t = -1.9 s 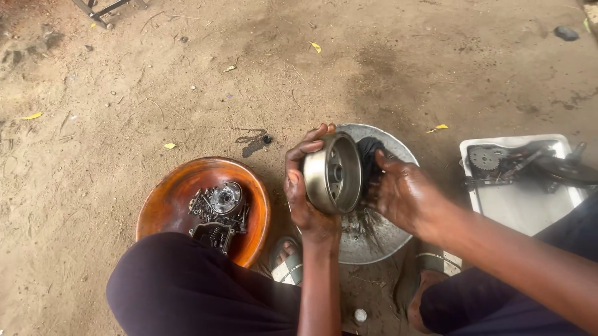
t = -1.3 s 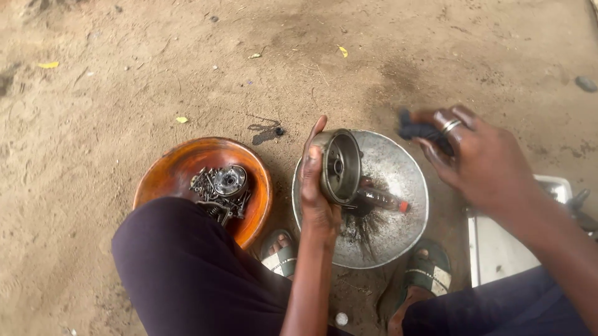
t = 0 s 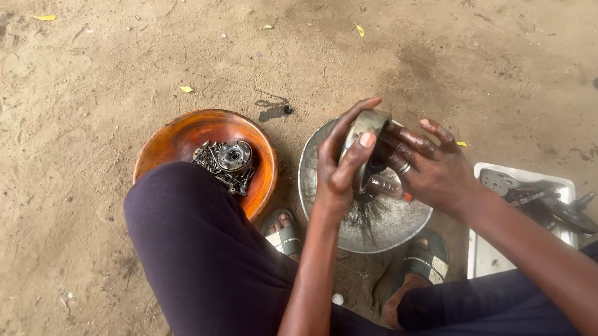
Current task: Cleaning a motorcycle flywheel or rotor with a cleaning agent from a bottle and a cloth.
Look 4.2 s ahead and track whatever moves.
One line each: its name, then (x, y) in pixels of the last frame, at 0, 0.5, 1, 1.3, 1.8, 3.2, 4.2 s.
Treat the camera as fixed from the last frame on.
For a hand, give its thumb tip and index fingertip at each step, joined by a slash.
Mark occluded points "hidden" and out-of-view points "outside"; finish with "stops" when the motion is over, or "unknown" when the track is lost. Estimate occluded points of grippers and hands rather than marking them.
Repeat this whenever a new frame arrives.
round metal flywheel rotor: (366, 147) (376, 148) (365, 144) (371, 144) (408, 149) (363, 140) (396, 147)
dark cleaning cloth: (376, 162) (388, 179) (423, 157) (404, 196) (406, 190) (390, 198) (383, 206)
left hand: (370, 146)/(370, 101) (378, 151)/(376, 108) (359, 148)/(352, 103) (337, 145)/(352, 96) (366, 121)/(400, 90) (348, 153)/(335, 98) (382, 170)/(384, 107)
right hand: (380, 179)/(379, 154) (391, 186)/(376, 181) (441, 163)/(431, 162) (421, 169)/(390, 172) (414, 163)/(411, 186) (399, 211)/(387, 196) (392, 209)/(382, 188)

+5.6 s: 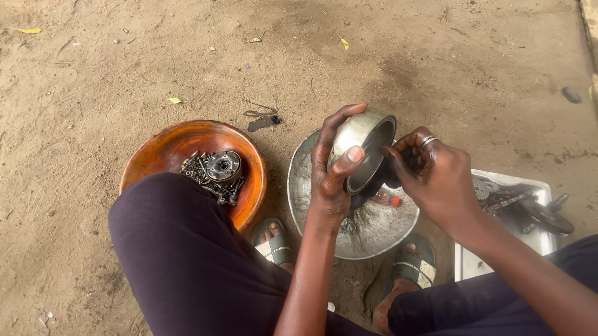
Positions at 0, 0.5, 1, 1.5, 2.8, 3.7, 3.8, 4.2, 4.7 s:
round metal flywheel rotor: (365, 149) (345, 143) (343, 143) (344, 148) (342, 150) (355, 151) (353, 153) (366, 157) (357, 152)
dark cleaning cloth: (383, 177) (385, 160) (374, 153) (348, 192) (393, 148) (403, 165) (391, 172) (366, 176) (355, 179)
left hand: (357, 156)/(357, 108) (334, 146)/(335, 101) (342, 153)/(342, 106) (349, 153)/(340, 110) (312, 135)/(327, 113) (326, 139)/(336, 115) (317, 137)/(335, 116) (338, 141)/(352, 128) (334, 139)/(347, 128)
right hand: (388, 156)/(397, 152) (395, 169)/(399, 141) (375, 189)/(364, 166) (358, 196)/(348, 179) (392, 151)/(390, 132) (405, 161)/(404, 164) (386, 184)/(378, 175) (365, 194)/(356, 178) (357, 186)/(352, 172)

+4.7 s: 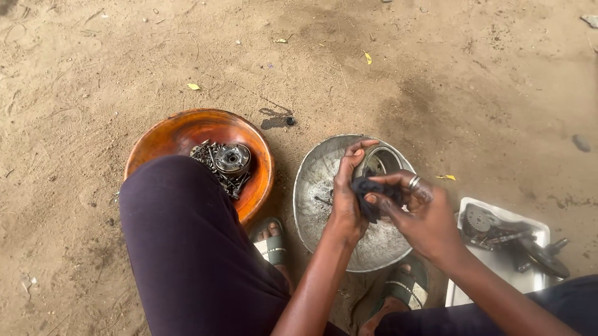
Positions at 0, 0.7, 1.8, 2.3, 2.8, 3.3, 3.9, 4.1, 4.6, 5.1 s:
round metal flywheel rotor: (379, 170) (387, 186) (380, 181) (382, 177) (384, 179) (376, 170) (366, 170) (357, 162) (359, 157) (365, 162)
dark cleaning cloth: (373, 196) (391, 174) (392, 178) (430, 141) (394, 162) (427, 135) (398, 175) (381, 204) (430, 173) (393, 180)
left hand: (359, 153)/(373, 145) (371, 156)/(385, 153) (370, 153)/(383, 142) (356, 142)/(381, 140) (357, 144)/(386, 139) (345, 136)/(380, 133) (350, 137)/(366, 131) (343, 138)/(353, 122) (342, 147)/(351, 115) (348, 142)/(358, 118)
right hand: (374, 203)/(371, 188) (390, 155)/(400, 165) (409, 165)/(412, 158) (428, 148)/(437, 129) (416, 164)/(409, 151) (451, 134)/(438, 132) (403, 174)/(388, 156) (398, 199)/(386, 185) (422, 175)/(429, 163) (385, 180)/(389, 167)

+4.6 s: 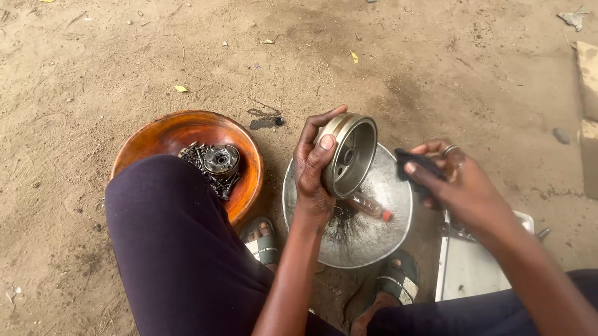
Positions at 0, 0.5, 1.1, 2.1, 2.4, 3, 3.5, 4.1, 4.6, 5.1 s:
round metal flywheel rotor: (349, 155) (355, 160) (351, 156) (364, 165) (372, 171) (356, 173) (355, 168) (345, 159) (371, 165) (380, 174)
dark cleaning cloth: (419, 171) (383, 177) (356, 190) (342, 182) (367, 198) (411, 183) (375, 186) (417, 198) (390, 175) (413, 155)
left hand: (332, 144)/(340, 113) (338, 140)/(347, 116) (339, 151)/(347, 115) (322, 156)/(352, 122) (334, 162)/(357, 127) (303, 160)/(351, 127) (319, 156)/(353, 122) (317, 142)/(339, 118) (344, 133)/(353, 137) (342, 155)/(378, 135)
right hand: (412, 173)/(417, 160) (375, 178)/(379, 165) (361, 205)/(354, 187) (357, 223)/(345, 191) (379, 216)/(381, 208) (444, 178)/(431, 181) (388, 191)/(381, 177) (407, 179)/(396, 180) (374, 186)/(398, 162) (425, 125)/(415, 133)

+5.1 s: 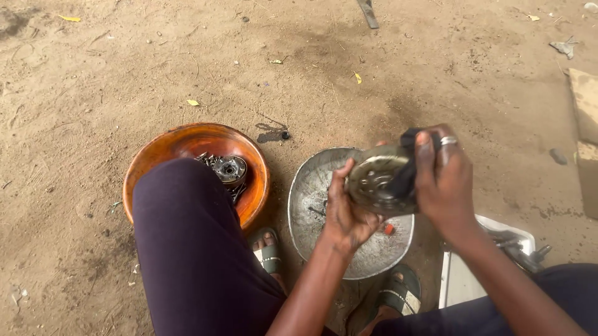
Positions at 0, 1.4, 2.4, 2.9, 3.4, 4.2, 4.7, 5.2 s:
round metal flywheel rotor: (381, 181) (383, 177) (372, 177) (374, 175) (367, 174) (354, 166) (384, 184) (363, 178)
dark cleaning cloth: (411, 163) (388, 188) (389, 190) (395, 200) (367, 186) (365, 186) (399, 145) (390, 153)
left hand: (346, 162)/(379, 146) (331, 157)/(381, 144) (332, 167)/(357, 146) (332, 175)/(365, 160) (320, 183)/(348, 182) (316, 158)/(346, 134) (350, 164)/(377, 163) (330, 160)/(357, 148)
right hand: (422, 136)/(413, 144) (370, 224)/(349, 210) (390, 203)/(393, 178) (405, 196)/(397, 172) (356, 211)/(348, 185) (367, 203)/(357, 168) (405, 136)/(417, 133) (390, 149)/(395, 158)

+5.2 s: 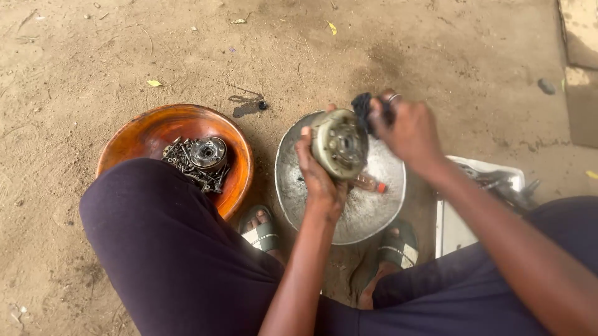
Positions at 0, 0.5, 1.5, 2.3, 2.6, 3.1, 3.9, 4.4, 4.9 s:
round metal flywheel rotor: (341, 144) (326, 150) (343, 148) (351, 148) (346, 149) (344, 139) (345, 143) (332, 139) (347, 145)
dark cleaning cloth: (368, 111) (347, 145) (308, 208) (308, 208) (308, 208) (308, 208) (308, 208) hidden hidden
plastic bottle with red cap: (364, 182) (381, 162) (433, 98) (418, 77) (402, 83) (383, 108) (428, 136) (549, 140) (564, 130)
left hand: (301, 130)/(331, 111) (293, 141)/(314, 131) (315, 132)/(332, 117) (323, 120)/(350, 114) (313, 125)/(345, 109) (318, 120)/(327, 108) (320, 123)/(324, 127) (296, 138)/(330, 116) (305, 136)/(333, 110)
right hand: (367, 107)/(374, 115) (349, 186)/(356, 171) (570, 55)/(453, 83) (574, 27)/(434, 65) (548, 27)/(423, 85) (527, 46)/(392, 96) outside/(433, 132) outside/(553, 150) outside/(562, 138)

